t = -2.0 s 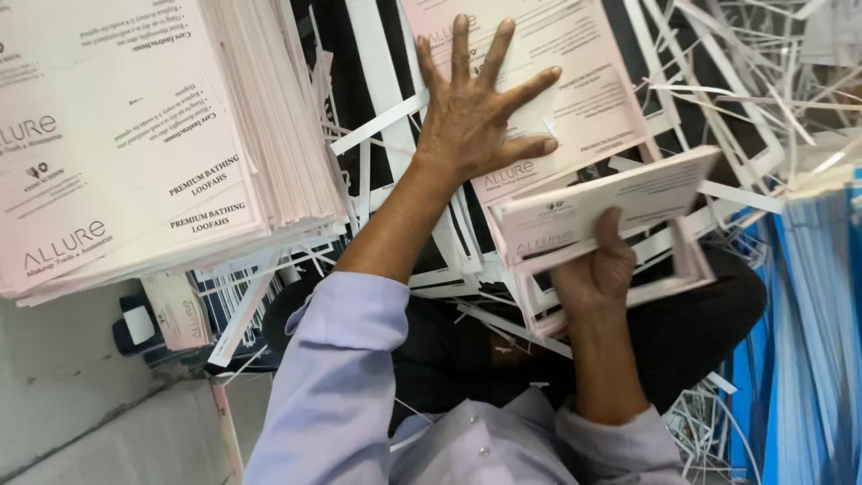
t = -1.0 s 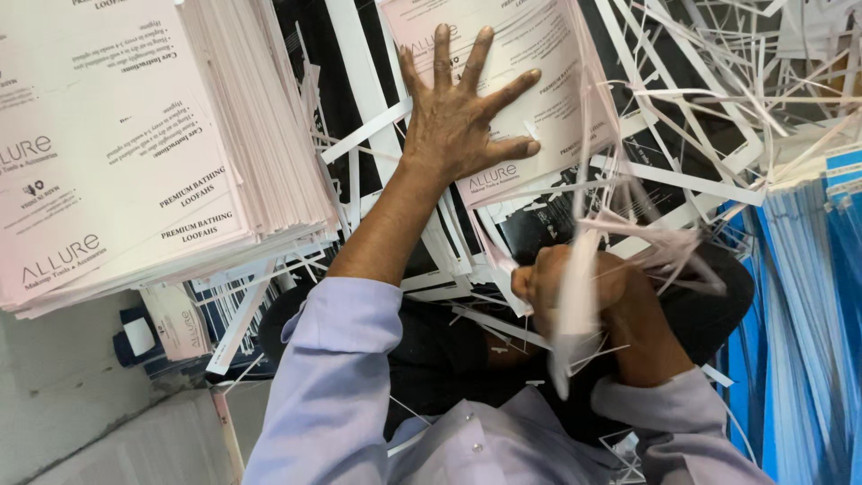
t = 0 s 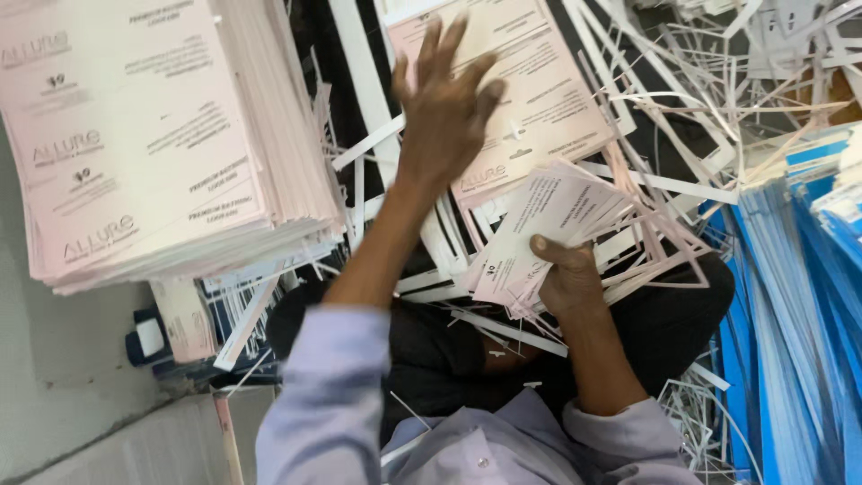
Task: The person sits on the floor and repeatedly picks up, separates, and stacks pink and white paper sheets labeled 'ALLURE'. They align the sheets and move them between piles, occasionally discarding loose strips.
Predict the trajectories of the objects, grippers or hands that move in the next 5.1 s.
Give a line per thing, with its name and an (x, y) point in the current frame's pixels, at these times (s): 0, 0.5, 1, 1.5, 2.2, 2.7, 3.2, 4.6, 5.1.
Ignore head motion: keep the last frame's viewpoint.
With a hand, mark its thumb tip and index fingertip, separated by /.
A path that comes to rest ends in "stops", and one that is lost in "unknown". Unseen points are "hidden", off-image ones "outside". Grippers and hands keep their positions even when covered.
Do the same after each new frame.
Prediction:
bundle of pink ALLURE cards: (550, 232) (560, 223) (538, 221) (528, 176) (545, 162) (195, 337) (183, 393) (174, 324) (174, 324)
bunch of paper offcut frames: (646, 249) (649, 239) (639, 235) (611, 245) (581, 259) (571, 243) (603, 250) stops
left hand: (507, 81)/(498, 56) (548, 198)/(536, 186) (525, 200)/(522, 191) (507, 186)/(501, 157) (521, 181)/(516, 167) (194, 359)/(160, 349) (153, 398)/(148, 375) (392, 270)/(383, 240) (487, 189)/(476, 141)
right hand: (536, 239)/(542, 202) (608, 205)/(569, 180) (593, 203)/(571, 200) (584, 229)/(591, 214) (585, 173)/(576, 162) (596, 171)/(586, 158) unknown

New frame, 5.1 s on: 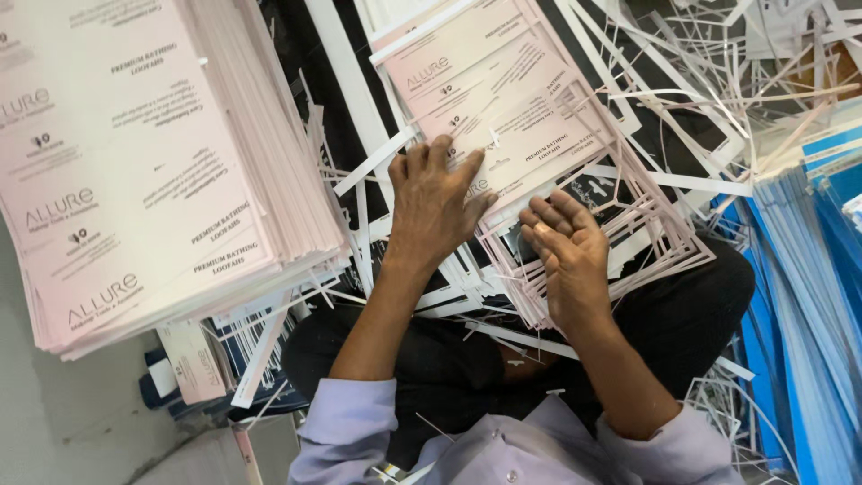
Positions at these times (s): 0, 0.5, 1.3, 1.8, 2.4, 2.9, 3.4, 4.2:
bundle of pink ALLURE cards: (525, 162) (539, 150) (539, 161) (538, 157) (537, 167) (613, 205) (606, 192) (552, 143)
left hand: (494, 201)/(479, 154) (520, 194)/(521, 153) (518, 103)/(480, 28) (512, 97)/(485, 32) (509, 90)/(488, 35) (514, 92)/(490, 30) (512, 93)/(489, 31) (491, 48)/(466, 10)
right hand: (541, 222)/(555, 190) (546, 212)/(559, 192) (555, 182)/(563, 177) (524, 147)/(523, 145) (565, 166)/(543, 150) (603, 213)/(596, 207) (602, 177)/(579, 180) (549, 157)/(534, 120)

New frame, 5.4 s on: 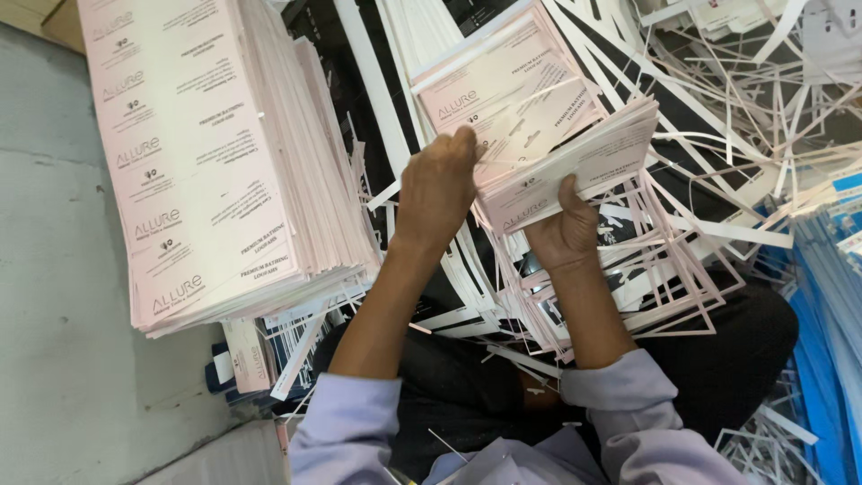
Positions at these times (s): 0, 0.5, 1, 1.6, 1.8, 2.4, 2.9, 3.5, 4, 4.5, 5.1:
bundle of pink ALLURE cards: (568, 168) (570, 172) (594, 148) (556, 148) (502, 93) (411, 34) (481, 109) (489, 108) (229, 319) (235, 340) (242, 358)
bunch of paper offcut frames: (626, 269) (626, 269) (626, 269) (626, 269) (626, 250) (604, 241) (609, 245) (610, 247) (542, 238) (571, 238) (613, 239)
left hand: (479, 153)/(464, 159) (490, 163)/(485, 134) (579, 153)/(562, 137) (524, 131)/(535, 106) (486, 98)/(496, 70) (358, 65)/(361, 51) (468, 136)/(460, 125) (471, 141)/(461, 128) (134, 375)/(62, 330) (215, 352)/(184, 329) (396, 317)/(387, 312)
right hand: (567, 177)/(552, 145) (561, 186)/(551, 152) (614, 165)/(563, 137) (590, 166)/(561, 139) (597, 160)/(571, 139) (598, 156)/(570, 136) (570, 190)/(568, 157) (584, 164)/(567, 173) (569, 144)/(561, 152) unknown

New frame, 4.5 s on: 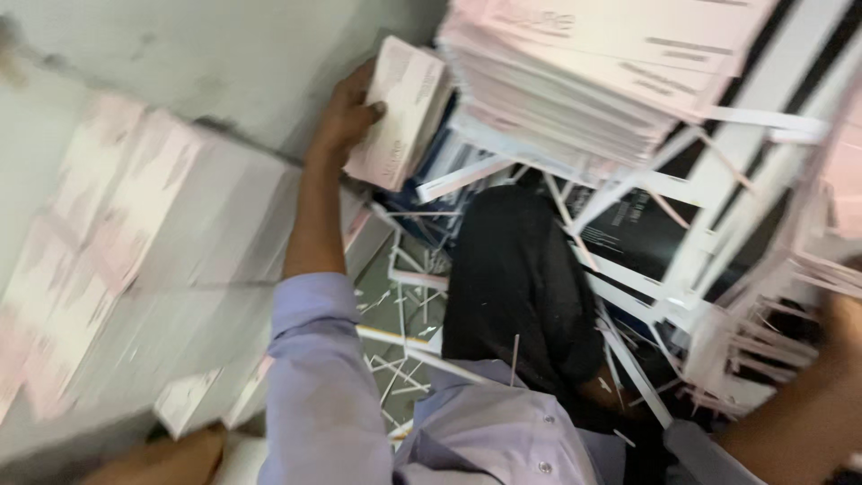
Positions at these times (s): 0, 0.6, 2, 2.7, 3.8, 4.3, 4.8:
bundle of pink ALLURE cards: (400, 112) (423, 138) stops
bunch of paper offcut frames: (808, 329) outside stops
left hand: (377, 106)/(371, 59) (647, 254)/(663, 246) outside outside outside outside outside

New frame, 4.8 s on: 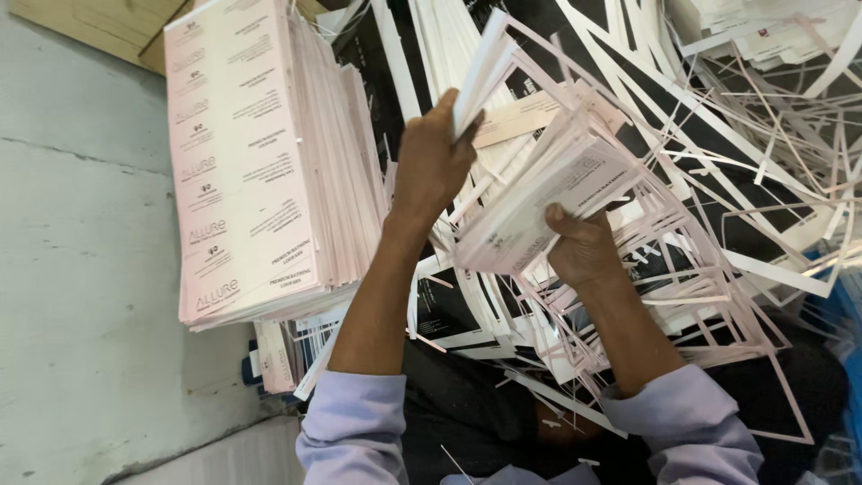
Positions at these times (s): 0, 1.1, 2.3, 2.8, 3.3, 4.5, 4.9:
stack of pink die-cut ALLURE cards: (539, 182) (585, 155) (455, 169) (118, 242) (321, 293) (494, 215) (589, 221)
bunch of paper offcut frames: (640, 269) (628, 272) (616, 324) (656, 367) outside hidden hidden
left hand: (489, 117)/(478, 113) (529, 362)/(576, 317) (456, 197)/(434, 196) (173, 296)/(117, 266) (354, 334)/(326, 300) (458, 242)/(441, 232) (535, 237)/(524, 218)
right hand: (551, 207)/(554, 171) (561, 195)/(567, 164) (613, 176)/(567, 170) (577, 250)/(579, 252) outside unknown

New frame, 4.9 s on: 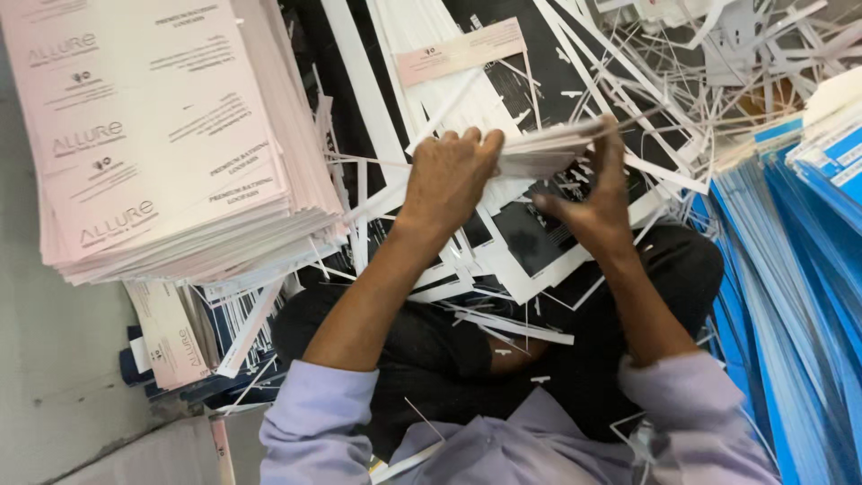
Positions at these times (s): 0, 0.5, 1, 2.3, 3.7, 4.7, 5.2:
stack of pink die-cut ALLURE cards: (539, 148) (507, 173) (511, 168) (499, 172) (510, 181) hidden hidden
left hand: (490, 167)/(480, 148) (466, 204)/(453, 170) (485, 182)/(461, 161) unknown
right hand: (540, 209)/(619, 124) (528, 189)/(557, 137) (529, 178)/(557, 151) (525, 181)/(548, 162) (530, 190)/(536, 171) unknown

